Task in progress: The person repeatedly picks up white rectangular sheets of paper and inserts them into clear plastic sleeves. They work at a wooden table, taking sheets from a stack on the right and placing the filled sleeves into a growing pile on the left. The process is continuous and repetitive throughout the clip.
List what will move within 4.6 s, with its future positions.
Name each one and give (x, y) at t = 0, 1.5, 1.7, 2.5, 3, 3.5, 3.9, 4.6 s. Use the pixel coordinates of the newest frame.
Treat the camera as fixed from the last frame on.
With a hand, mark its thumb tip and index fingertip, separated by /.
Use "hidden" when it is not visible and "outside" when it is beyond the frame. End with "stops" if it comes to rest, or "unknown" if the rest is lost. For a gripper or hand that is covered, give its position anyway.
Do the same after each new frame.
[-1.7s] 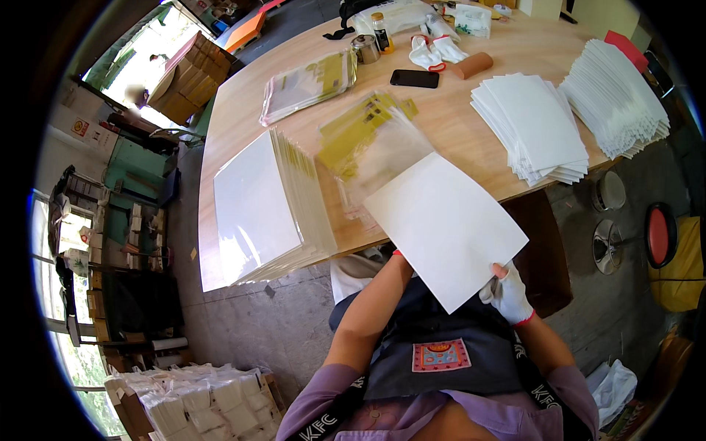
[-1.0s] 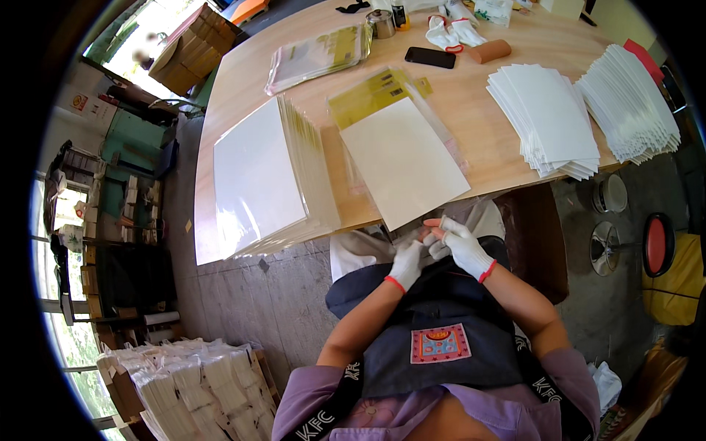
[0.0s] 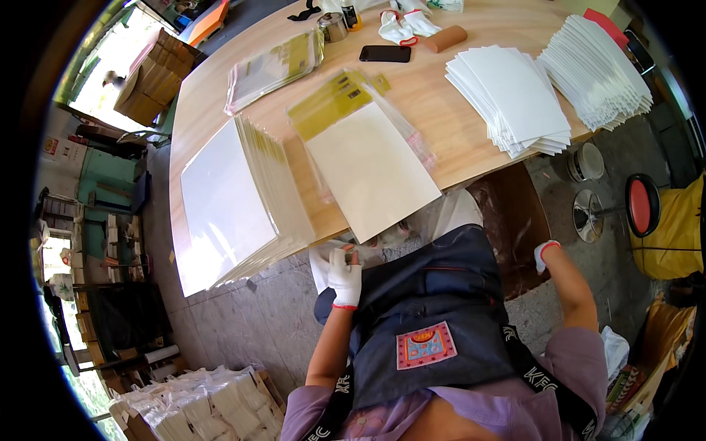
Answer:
white paper sheet: (372, 170) (225, 204) stops
white paper sheet: (521, 95) (521, 95) (521, 95) (536, 104) (464, 220) (459, 209) (447, 199) (432, 202)
clear plastic sleeve: (368, 164) (225, 204) stops
left hand: (355, 252)/(350, 245) (234, 301)/(222, 295) (301, 290)/(296, 278) (361, 190)/(360, 180) (369, 198)/(369, 192) (350, 200)/(354, 188) (348, 192)/(356, 181) (350, 210)/(329, 190)
right hand: (529, 246)/(531, 242) (357, 186)/(351, 186) (521, 144)/(517, 141) (554, 146)/(556, 149) (530, 229)/(507, 210) (515, 235)/(500, 222) (501, 235)/(487, 222) (483, 241)/(469, 229)

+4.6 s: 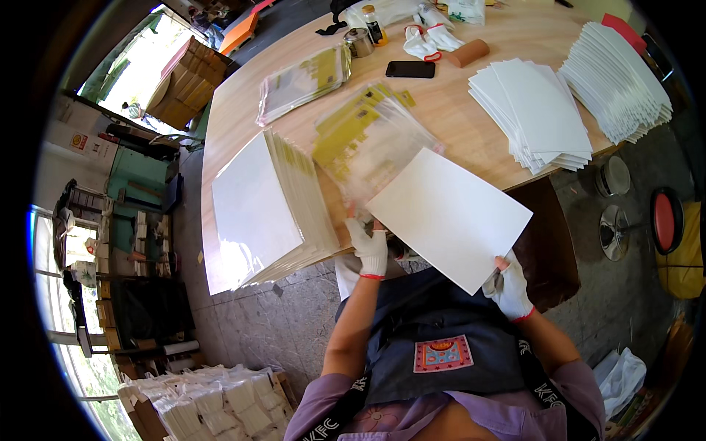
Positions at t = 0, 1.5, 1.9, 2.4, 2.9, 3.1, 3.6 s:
white paper sheet: (450, 218) (397, 184) (398, 188) (396, 188) (401, 184) (404, 185) (407, 187)
clear plastic sleeve: (375, 152) (396, 178) (396, 183) (394, 182) (399, 179) (402, 179) (404, 181)
left hand: (375, 222)/(355, 203) (387, 255)/(394, 255) (383, 263)/(389, 266) (375, 256)/(381, 260) (388, 253)/(396, 256) (393, 253)/(401, 258) (391, 262)/(394, 269)
right hand: (501, 257)/(488, 245) (409, 260)/(412, 256) (503, 234)/(500, 231) (464, 220)/(465, 221) (403, 264)/(402, 256) (407, 258)/(406, 253) (550, 267)/(553, 259)

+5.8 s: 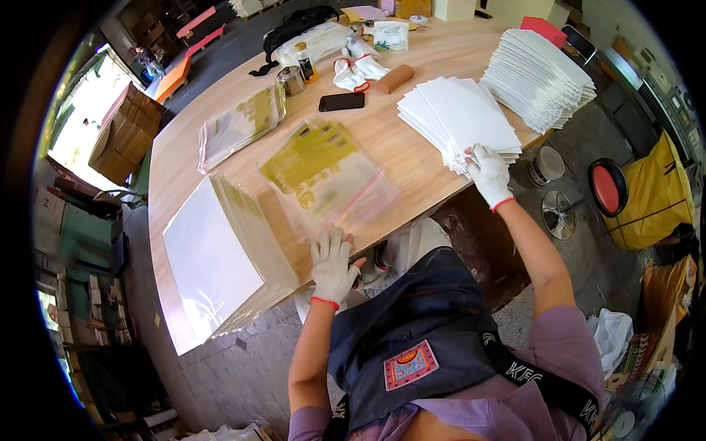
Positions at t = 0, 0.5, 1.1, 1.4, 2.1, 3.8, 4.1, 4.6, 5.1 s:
white paper sheet: (472, 119) (473, 130) (461, 152) (429, 257) (410, 232) (357, 205) (351, 206) (349, 218) (199, 251)
clear plastic sleeve: (330, 185) (330, 185) (329, 180) (329, 183) (325, 182) (353, 201) (348, 202) (346, 214) (199, 251)
left hand: (361, 261)/(348, 240) (340, 239)/(342, 228) (330, 236)/(333, 223) (330, 238)/(332, 225) (341, 236)/(330, 221) (353, 282)/(350, 278) (358, 277)/(356, 272) (336, 278)/(330, 270) (191, 332)/(180, 319)
right hand: (467, 162)/(470, 157) (468, 185)/(474, 180) (503, 177)/(499, 172) (486, 239)/(472, 235) (466, 247)/(461, 247) (507, 246)/(508, 243) (436, 233)/(430, 219) (416, 233)/(417, 241) (266, 260)/(276, 268)

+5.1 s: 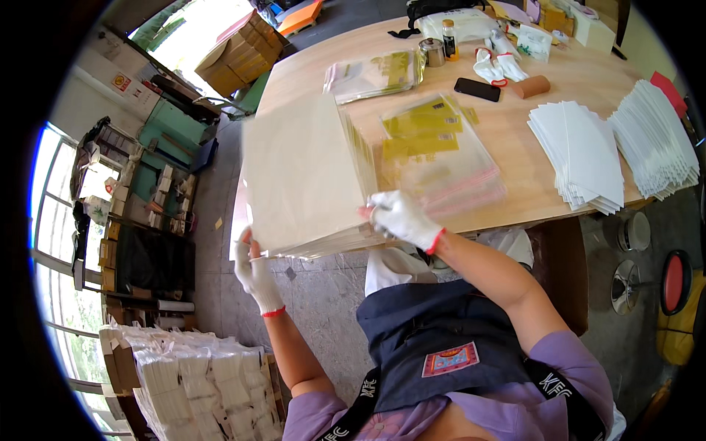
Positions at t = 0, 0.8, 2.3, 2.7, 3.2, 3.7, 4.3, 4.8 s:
white paper sheet: (582, 152) (582, 152) (507, 235) (505, 234) (490, 238) (451, 189) (448, 192) (450, 196)
clear plastic sleeve: (439, 163) (439, 163) (441, 152) (442, 156) (439, 166) (448, 185) (446, 188) (448, 192)
left hand: (262, 244)/(256, 229) (431, 247)/(433, 227) (427, 206)/(435, 197) (431, 218)/(442, 200) (477, 243)/(475, 232) (446, 259)/(451, 259) (426, 261)/(430, 263) (431, 265)/(432, 262)
right hand: (368, 205)/(373, 217) (569, 180)/(575, 176) (557, 261)/(548, 254) (547, 263)/(541, 258) (529, 270)/(520, 271) (470, 258)/(464, 257) (476, 248)/(473, 247) (533, 260)/(534, 251)

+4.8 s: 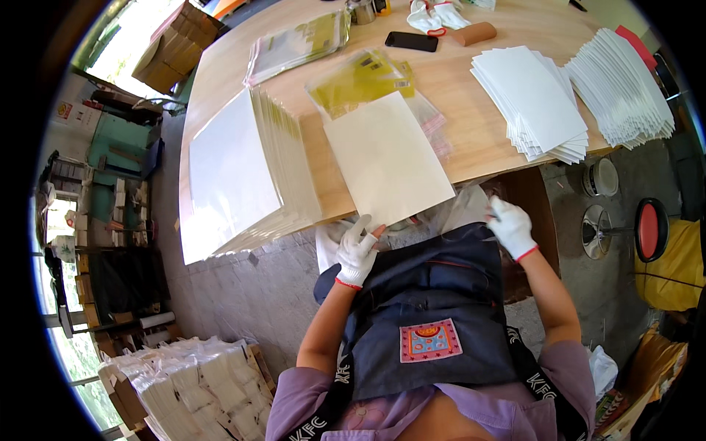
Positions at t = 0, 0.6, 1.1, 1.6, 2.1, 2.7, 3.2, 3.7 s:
white paper sheet: (387, 159) (390, 158) (222, 157) (235, 168) stops
white paper sheet: (532, 98) (532, 98) (532, 98) (532, 98) (531, 116) (449, 210) (453, 180) (454, 191)
clear plastic sleeve: (385, 154) (387, 153) (223, 157) (235, 168) stops
left hand: (376, 235)/(376, 232) (371, 214)/(364, 202) (198, 233)/(189, 218) (287, 275)/(276, 263) (375, 174)/(377, 159) (367, 153)/(372, 143) (364, 159)/(379, 146) (382, 190)/(363, 171)
right hand: (490, 218)/(491, 208) (460, 190)/(461, 196) (292, 179)/(300, 185) (528, 147)/(528, 149) (541, 156)/(536, 162) (506, 220)/(493, 214) (502, 210)/(494, 204) (502, 224)/(493, 216)

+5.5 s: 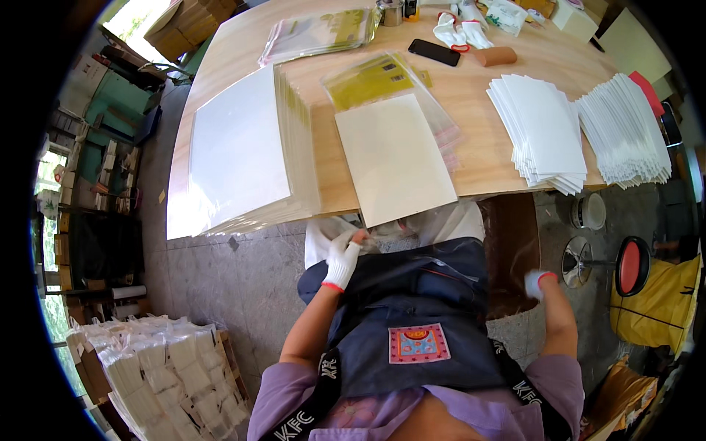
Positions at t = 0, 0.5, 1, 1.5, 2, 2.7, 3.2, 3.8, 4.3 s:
white paper sheet: (394, 159) (387, 165) (338, 158) (234, 151) stops
white paper sheet: (546, 128) (546, 128) (546, 128) (546, 128) (546, 128) (535, 137) (457, 222) (452, 196) (447, 208)
clear plastic sleeve: (392, 153) (386, 160) (338, 158) (234, 151) stops
left hand: (358, 238)/(359, 234) (358, 228)/(352, 221) (294, 242)/(285, 218) (193, 240)/(177, 228) (382, 227)/(388, 210) (377, 174)/(380, 162) (363, 173)/(370, 160) (368, 176)/(379, 156) (405, 203)/(416, 197)
right hand: (520, 268)/(526, 264) (447, 212)/(451, 207) (408, 206)/(407, 213) (357, 181)/(351, 177) (546, 180)/(540, 180) (537, 178)/(535, 178) (517, 235)/(506, 219) (491, 234)/(484, 223) (482, 249)/(475, 244)

